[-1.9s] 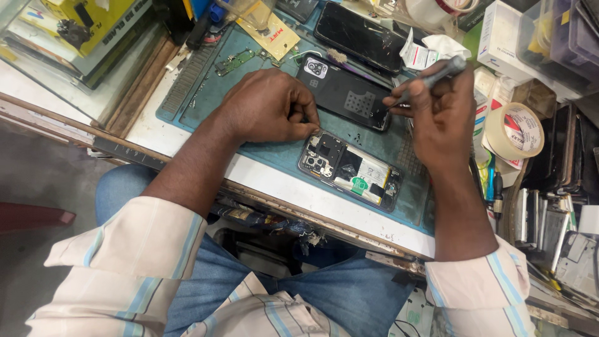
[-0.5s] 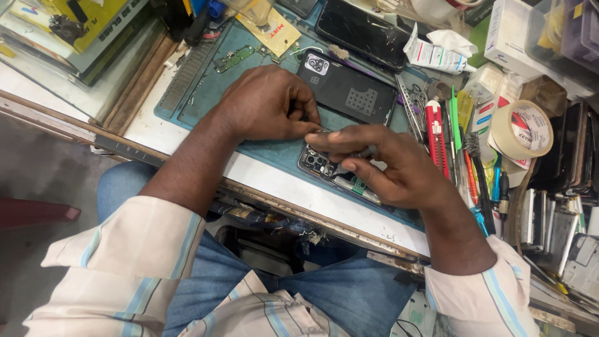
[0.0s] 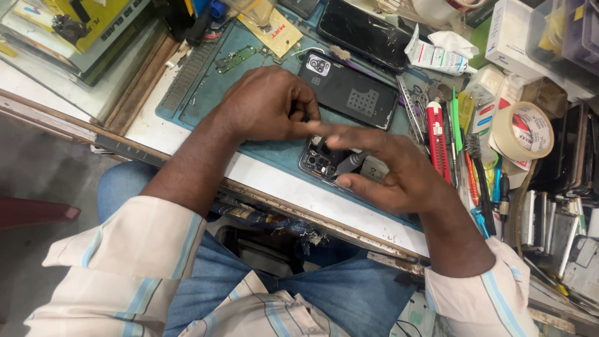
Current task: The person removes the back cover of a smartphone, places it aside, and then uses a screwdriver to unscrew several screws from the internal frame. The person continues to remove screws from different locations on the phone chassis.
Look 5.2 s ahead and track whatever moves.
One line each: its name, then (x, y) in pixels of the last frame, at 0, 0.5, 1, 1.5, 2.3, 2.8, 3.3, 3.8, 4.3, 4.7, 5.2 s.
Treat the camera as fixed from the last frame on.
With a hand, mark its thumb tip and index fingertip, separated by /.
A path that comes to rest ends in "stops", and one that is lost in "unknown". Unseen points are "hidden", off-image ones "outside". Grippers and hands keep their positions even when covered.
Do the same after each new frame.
gray precision screwdriver: (352, 162) (354, 159) (353, 158) (355, 157) (353, 157) (353, 155) (356, 146) (389, 113) (427, 81) (434, 79) (364, 107)
right hand: (337, 184)/(331, 143) (366, 169)/(332, 130) (369, 169)/(336, 134) (361, 163)/(339, 130) (351, 163)/(339, 134) (357, 167)/(346, 139) (351, 163)/(353, 96) (380, 125)/(396, 69) (427, 71)/(430, 72) (430, 78)/(436, 71) (356, 112)/(379, 95)

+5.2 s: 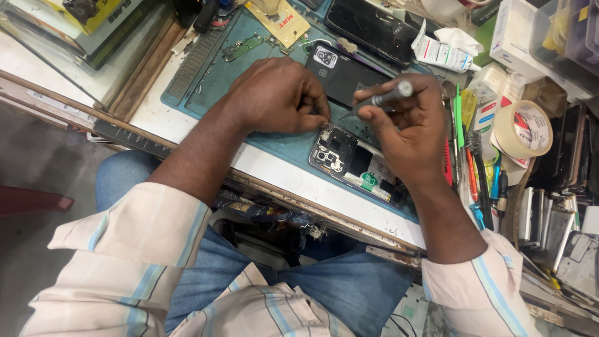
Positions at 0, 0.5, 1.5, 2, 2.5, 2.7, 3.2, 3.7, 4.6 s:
gray precision screwdriver: (374, 101) (363, 103) (356, 105) (361, 102) stops
right hand: (365, 106)/(390, 89) (353, 115)/(372, 71) (347, 121)/(356, 70) (359, 112)/(362, 68) (357, 114)/(367, 64) (374, 115)/(367, 65) stops

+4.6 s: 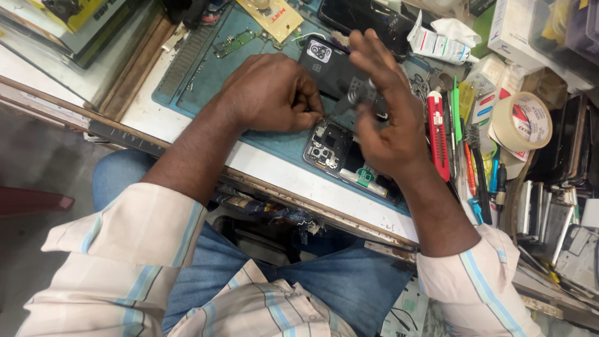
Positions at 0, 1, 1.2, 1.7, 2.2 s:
gray precision screwdriver: (354, 95) (356, 96) (373, 86) (424, 61) (429, 61)
right hand: (368, 108)/(357, 61) (347, 109)/(366, 54) (357, 95)/(400, 33) (408, 60)/(422, 54) (420, 60)/(428, 55)

